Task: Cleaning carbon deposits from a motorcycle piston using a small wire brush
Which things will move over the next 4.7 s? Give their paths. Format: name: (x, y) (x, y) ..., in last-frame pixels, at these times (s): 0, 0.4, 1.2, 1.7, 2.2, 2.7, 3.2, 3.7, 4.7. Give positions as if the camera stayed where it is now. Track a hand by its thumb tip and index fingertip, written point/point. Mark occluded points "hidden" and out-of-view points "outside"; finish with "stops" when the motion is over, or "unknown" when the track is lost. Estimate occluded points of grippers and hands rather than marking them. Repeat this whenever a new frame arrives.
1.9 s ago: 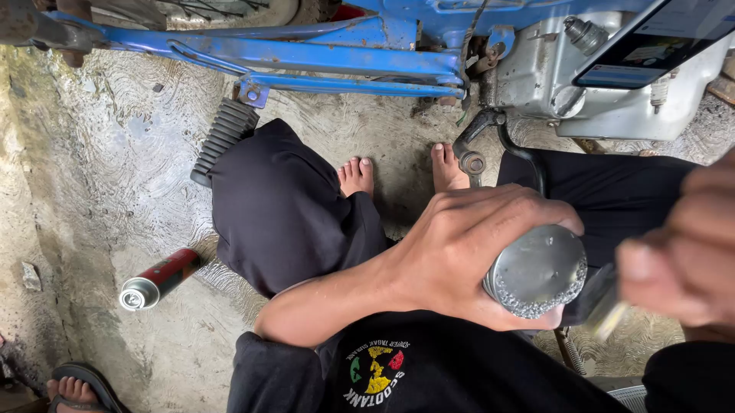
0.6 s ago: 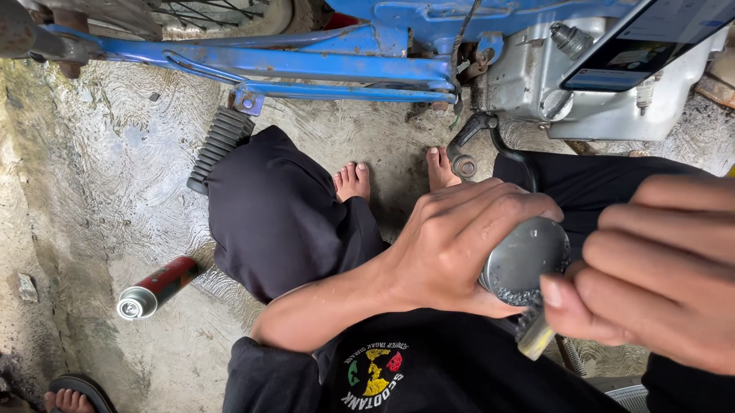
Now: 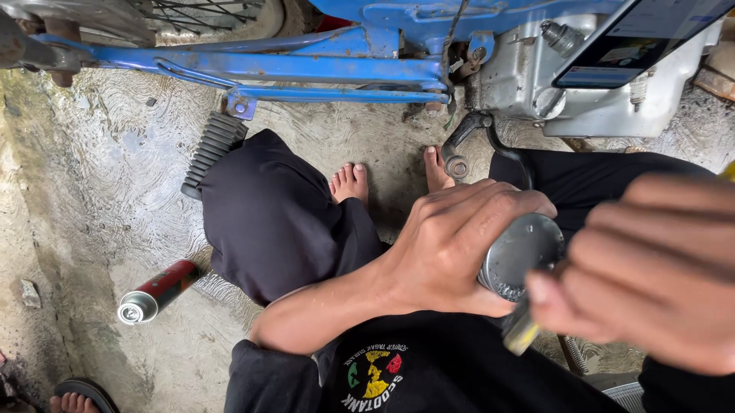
gray metal piston: (521, 256) (521, 253) (523, 242) stops
yellow-handled wire brush: (527, 326) (539, 298) (539, 302) (542, 295) (524, 322) (513, 327) (514, 318) (525, 304) (529, 303)
left hand: (543, 264)/(541, 213) (541, 268)/(545, 207) (528, 264)/(541, 198) (544, 260)/(539, 201) (539, 262)/(536, 199) (542, 261)/(538, 199) (537, 263)/(536, 200) (541, 271)/(539, 198) (540, 253)/(539, 201)
right hand: (540, 281)/(624, 287) (540, 264)/(631, 271) (532, 260)/(617, 262) (549, 243)/(622, 252) (528, 275)/(614, 271) (511, 284)/(597, 283) (518, 268)/(601, 273) (523, 263)/(602, 271) (530, 253)/(617, 262)

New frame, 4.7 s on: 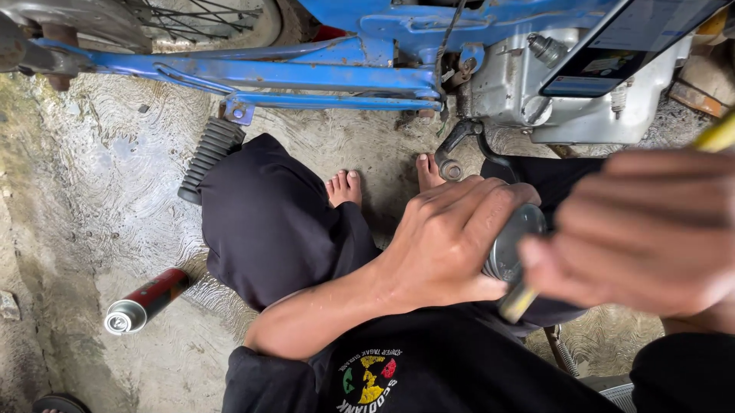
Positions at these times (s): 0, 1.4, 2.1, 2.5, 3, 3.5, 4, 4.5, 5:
yellow-handled wire brush: (521, 298) (535, 297) (510, 309) (554, 283) (533, 304) (521, 314) (511, 322) (516, 308) (536, 287)
left hand: (530, 251)/(528, 203) (530, 256)/(524, 195) (526, 261)/(522, 193) (536, 269)/(525, 196) (534, 266)/(523, 195) (527, 260)/(524, 195) (529, 270)/(524, 196) (537, 269)/(526, 200) (531, 261)/(525, 196)
right hand: (521, 250)/(602, 257) (533, 252)/(605, 265) (523, 267)/(591, 277) (547, 248)/(634, 265) (546, 258)/(625, 265) (528, 270)/(601, 279) (515, 276)/(590, 278) (521, 268)/(597, 277) (530, 259)/(616, 271)

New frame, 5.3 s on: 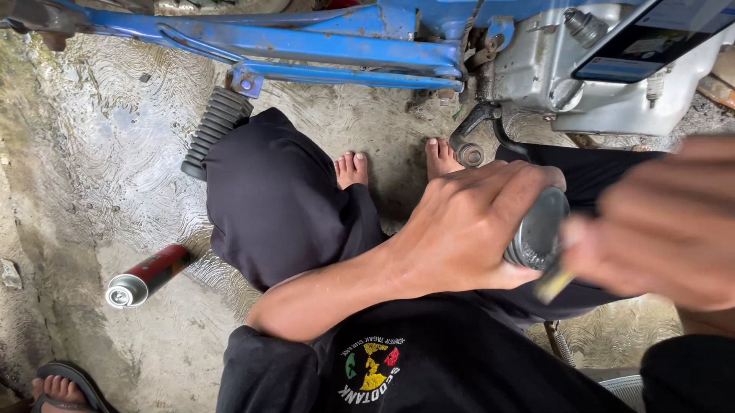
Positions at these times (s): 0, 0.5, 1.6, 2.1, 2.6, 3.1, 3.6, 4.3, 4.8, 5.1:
gray metal piston: (539, 228) (539, 229) (537, 228) (536, 227) (536, 226) (535, 231) (539, 233) (537, 232) (527, 240) (502, 218)
yellow-handled wire brush: (557, 281) (574, 281) (576, 282) (566, 283) (537, 322) (543, 293) (547, 292) (557, 312) (618, 206) (596, 179)
left hand: (557, 257)/(553, 183) (556, 256)/(551, 183) (559, 257)/(550, 181) (549, 252)/(550, 182) (555, 258)/(551, 181) (552, 252)/(548, 186) (549, 252)/(552, 192) (559, 253)/(551, 192) (570, 254)/(548, 185) (551, 228)/(534, 158)
right hand: (560, 246)/(650, 257) (569, 250)/(661, 262) (574, 247)/(663, 262) (586, 239)/(670, 257) (540, 289)/(623, 283) (564, 263)/(640, 266) (561, 249)/(645, 261) (559, 266)/(639, 277) (584, 213)/(621, 200) (612, 169)/(597, 146)

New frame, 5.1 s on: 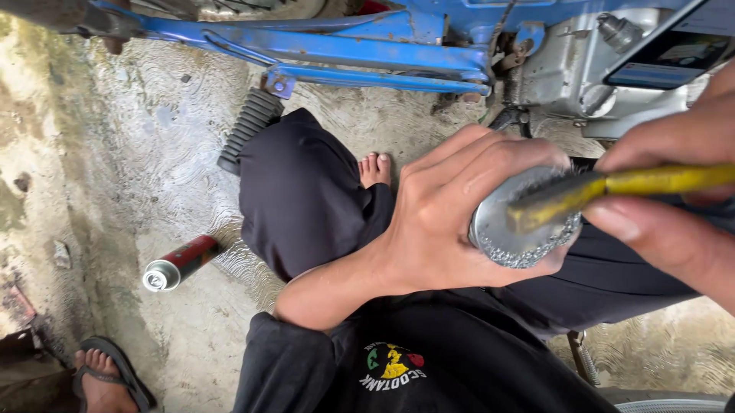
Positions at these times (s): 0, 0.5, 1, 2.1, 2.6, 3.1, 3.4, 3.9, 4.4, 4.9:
gray metal piston: (523, 218) (469, 151) (471, 167) (493, 147) (501, 151) (421, 139) (472, 168) (469, 171) (481, 173) (479, 171)
yellow-handled wire brush: (626, 184) (656, 123) (628, 158) (610, 173) (612, 168) (579, 191) (601, 183) (653, 193) (609, 179) (604, 183)
left hand: (573, 229)/(557, 159) (535, 194)/(507, 108) (453, 157)/(505, 84) (538, 185)/(509, 81) (562, 209)/(525, 100) (429, 143)/(458, 83) (484, 157)/(506, 119) (489, 176)/(496, 122) (507, 177)/(510, 127) (498, 172)/(507, 120)
right hand: (643, 174)/(628, 150) (640, 162)/(613, 115) (639, 169)/(611, 132) (587, 186)/(580, 138) (607, 185)/(623, 137) (571, 209)/(560, 166) (588, 204)/(580, 156) (617, 211)/(617, 184) (602, 200)/(591, 157) (599, 203)/(583, 161)

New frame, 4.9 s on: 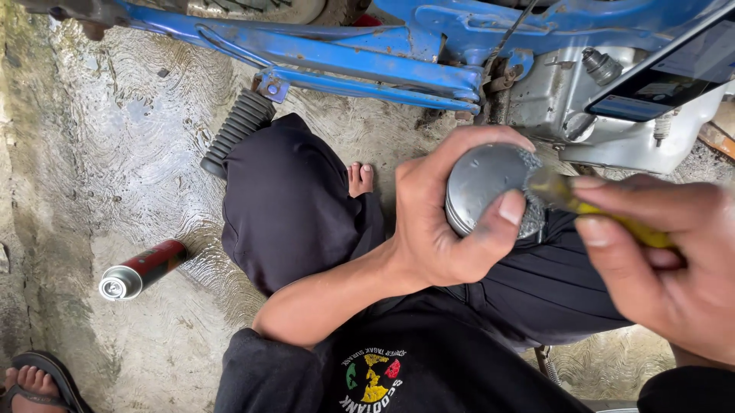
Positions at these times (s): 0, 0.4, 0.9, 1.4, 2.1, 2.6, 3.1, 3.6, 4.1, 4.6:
gray metal piston: (493, 190) (484, 175) (487, 183) (496, 193) (469, 179) (492, 194) (497, 195) (500, 196) (505, 210) (519, 229)
yellow-handled wire brush: (595, 208) (609, 219) (605, 216) (593, 218) (635, 221) (602, 209) (586, 226) (569, 255) (580, 248) (608, 210)
left hand: (515, 193)/(519, 144) (506, 183)/(510, 135) (509, 191)/(507, 136) (522, 199)/(519, 145) (494, 195)/(492, 132) (506, 202)/(506, 143) (520, 206)/(510, 137) (516, 206)/(508, 138) (524, 225)/(524, 154) (541, 243)/(538, 174)
right hand: (591, 226)/(575, 185) (606, 235)/(590, 187) (598, 236)/(589, 193) (594, 238)/(574, 195) (623, 241)/(615, 197) (615, 242)/(607, 202) (604, 252)/(590, 207) (590, 271)/(571, 227) (610, 267)/(584, 218) (599, 229)/(604, 184)

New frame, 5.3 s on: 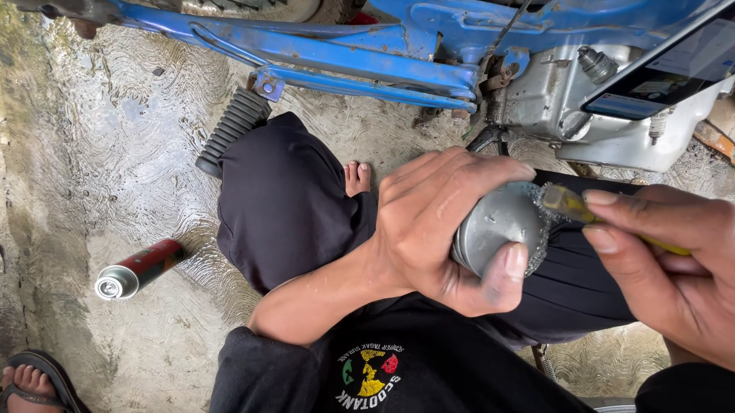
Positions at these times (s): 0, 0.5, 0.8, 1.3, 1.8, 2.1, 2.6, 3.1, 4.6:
gray metal piston: (501, 227) (498, 228) (480, 212) (484, 201) (480, 197) (489, 191) (501, 196) (491, 202) (499, 222)
yellow-handled wire brush: (603, 219) (608, 219) (564, 262) (558, 259) (571, 226) (564, 236) (552, 244) (573, 227) (560, 279)
left hand: (523, 249)/(522, 175) (519, 247)/(520, 174) (494, 234)/(497, 159) (495, 233)/(494, 142) (486, 217)/(489, 137) (511, 210)/(499, 133) (504, 192)/(512, 140) (490, 198)/(505, 146) (493, 222)/(516, 162)
right hand: (598, 240)/(601, 190) (607, 237)/(603, 197) (593, 276)/(574, 239) (583, 273)/(570, 233) (590, 254)/(573, 208) (587, 259)/(562, 214) (572, 259)/(553, 225) (594, 254)/(577, 208) (592, 278)/(558, 246)

